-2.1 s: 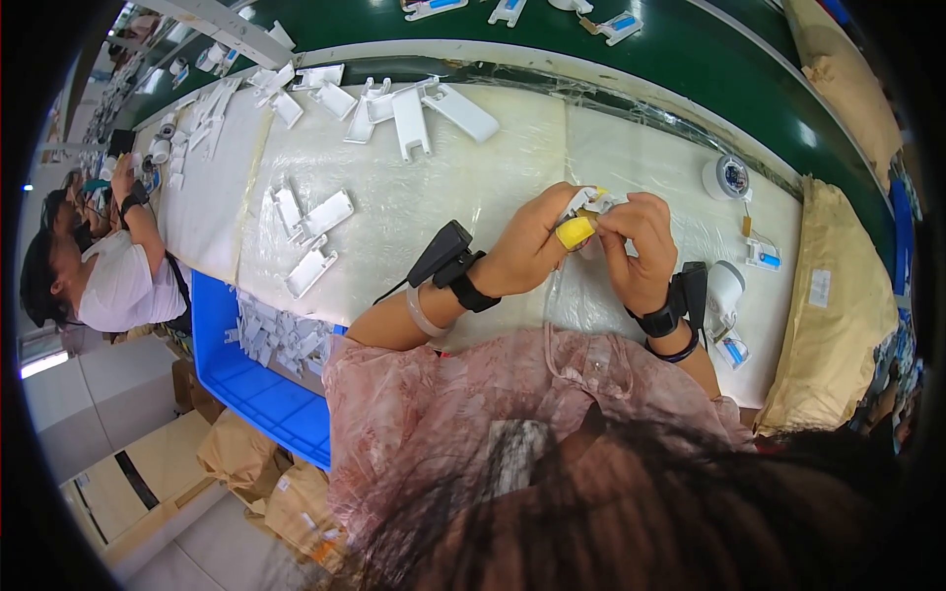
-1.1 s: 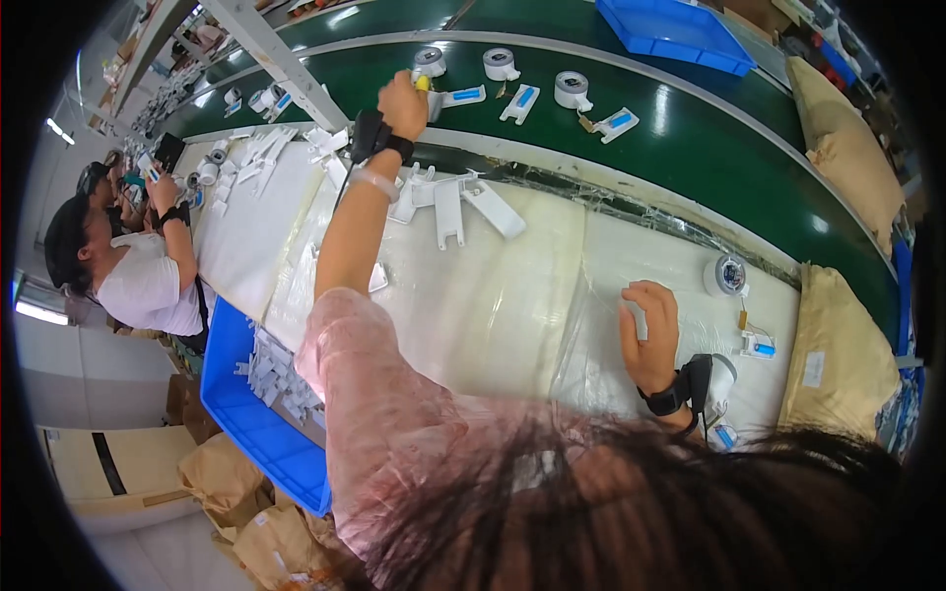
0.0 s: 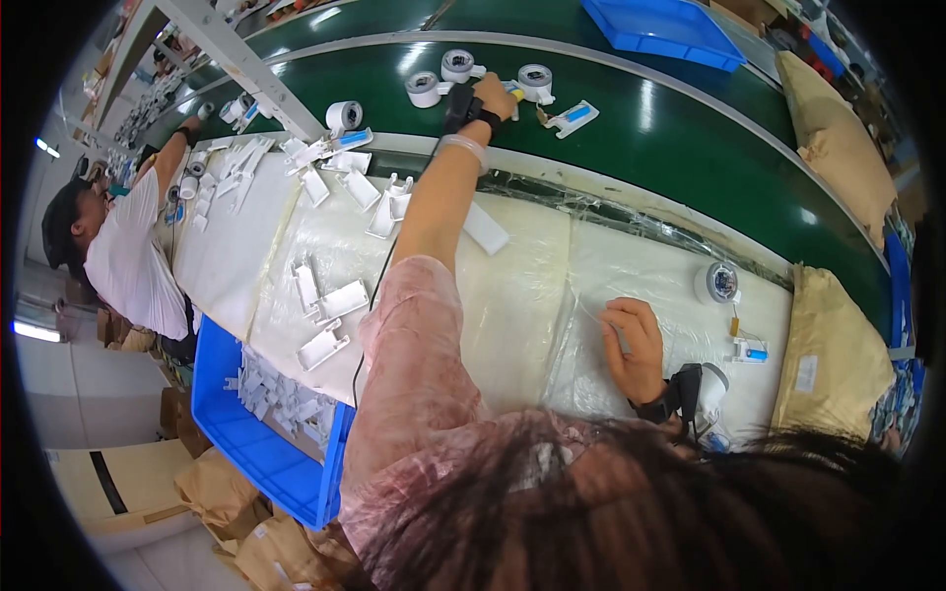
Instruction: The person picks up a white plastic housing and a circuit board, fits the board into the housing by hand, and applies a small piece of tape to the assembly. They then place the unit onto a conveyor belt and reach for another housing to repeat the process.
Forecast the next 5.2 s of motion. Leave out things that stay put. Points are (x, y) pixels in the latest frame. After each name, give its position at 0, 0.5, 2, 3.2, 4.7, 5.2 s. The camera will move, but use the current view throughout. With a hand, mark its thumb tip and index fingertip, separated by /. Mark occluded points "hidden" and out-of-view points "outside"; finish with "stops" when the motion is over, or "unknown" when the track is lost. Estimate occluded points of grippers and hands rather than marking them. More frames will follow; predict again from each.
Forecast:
white housing with blue battery and wired round head: (495, 93) (690, 148) (624, 323) (597, 325) (603, 335) (604, 337)
left hand: (517, 98)/(499, 88) (697, 165)/(695, 156) (597, 324)/(601, 291) (585, 321)/(603, 298) (588, 361)/(613, 325) (589, 360)/(612, 326)
right hand: (608, 328)/(607, 315) (609, 329)/(609, 317) (638, 338)/(645, 322) (603, 383)/(601, 370) (619, 357)/(626, 354) (616, 358)/(623, 353)

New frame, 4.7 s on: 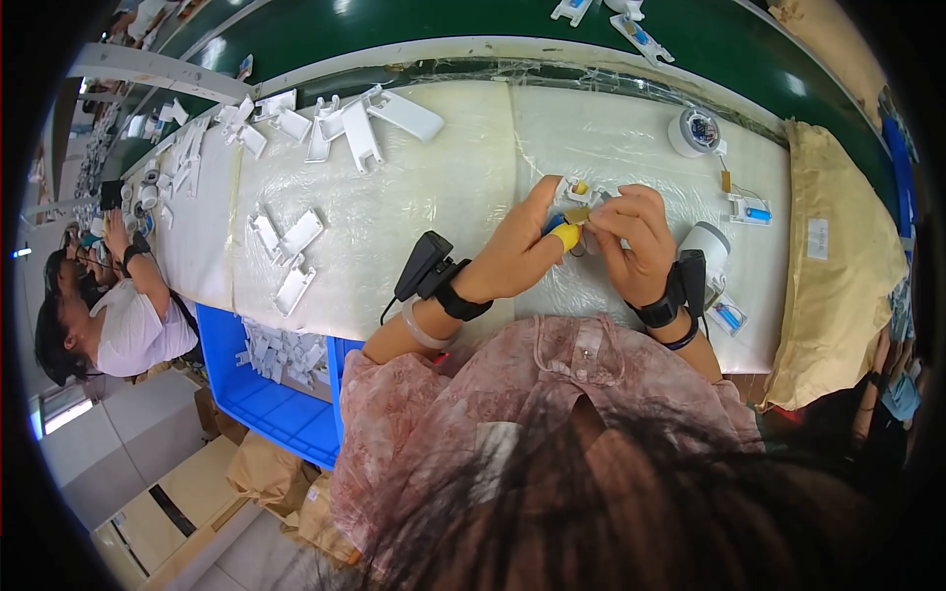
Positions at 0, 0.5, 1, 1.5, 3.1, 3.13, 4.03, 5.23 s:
left hand: (558, 233)/(579, 190) (560, 232)/(579, 191) (560, 229)/(582, 188) (570, 234)/(582, 189) (576, 223)/(583, 197) (577, 223)/(583, 197) (574, 219)/(582, 199) (579, 225)/(589, 212)

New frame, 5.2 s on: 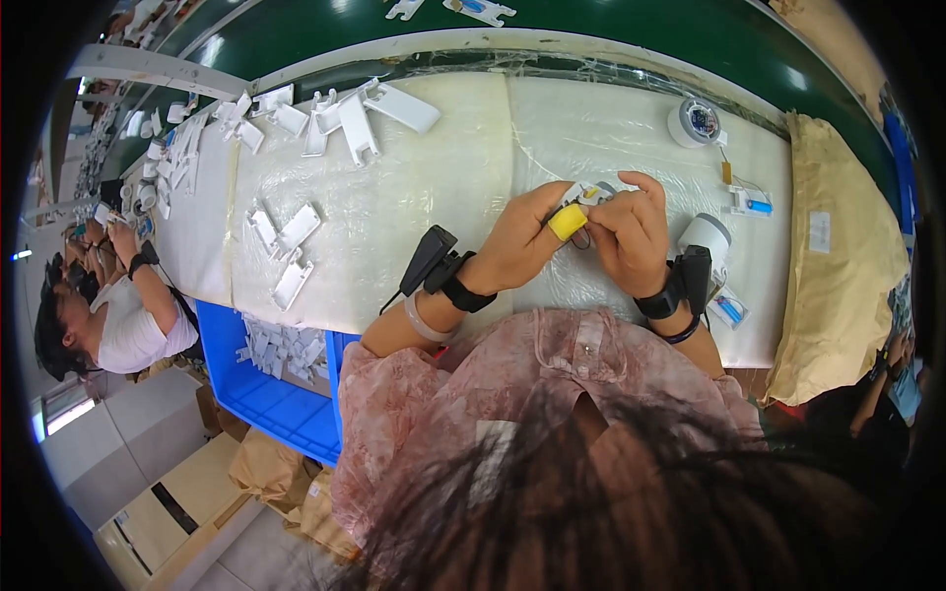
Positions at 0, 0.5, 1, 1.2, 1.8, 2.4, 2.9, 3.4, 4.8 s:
white housing with blue battery and wired round head: (581, 201) (578, 194) (577, 188) (577, 193) (573, 194) (574, 192) (574, 192) (560, 198) (365, 4)
white housing with blue battery and wired round head: (405, 7) (405, 7) (405, 7) (405, 7) (405, 7) (405, 7) (405, 7) (405, 7) (288, 33)
white housing with blue battery and wired round head: (479, 9) (479, 9) (479, 9) (479, 9) (479, 9) (479, 9) (479, 9) (479, 9) (342, 31)
left hand: (578, 216)/(588, 203) (576, 209)/(592, 199) (573, 211)/(593, 197) (573, 210)/(591, 199) (575, 223)/(591, 209) (580, 222)/(590, 207) (577, 217)/(586, 205) (540, 173)/(566, 175) (348, 18)/(311, 18)
right hand: (589, 217)/(592, 216) (587, 217)/(587, 212) (589, 216)/(591, 215) (588, 217)/(590, 217) (591, 221)/(588, 215) (593, 219)/(591, 218) (590, 220)/(587, 213) (616, 206)/(621, 200) (604, 182)/(600, 175)

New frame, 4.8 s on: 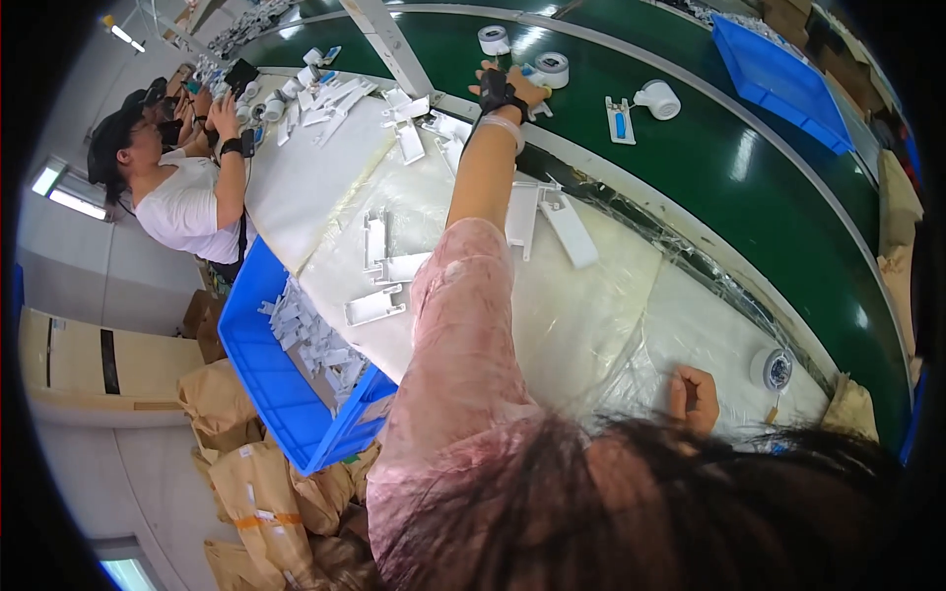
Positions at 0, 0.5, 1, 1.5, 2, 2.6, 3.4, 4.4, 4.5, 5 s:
white housing with blue battery and wired round head: (492, 71) (497, 76) (609, 183) (685, 448) (693, 440) (741, 498) (697, 517) (701, 486) stops
white housing with blue battery and wired round head: (535, 100) (525, 99) (624, 197) (698, 353) stops
left hand: (546, 93)/(513, 67) (536, 75)/(519, 72) (641, 196)/(634, 173) (637, 378)/(676, 322) (640, 374)/(652, 340) (644, 425)/(691, 363) (647, 415)/(676, 395) (648, 399)/(684, 378) (649, 400)/(684, 381) (650, 403)/(680, 388)
right hand: (679, 380)/(679, 373) (676, 378)/(676, 371) (679, 373)/(682, 361) (667, 392)/(683, 377) (651, 401)/(662, 390) (695, 433)/(660, 427) (649, 442)/(656, 437) (679, 414)/(687, 415) stops

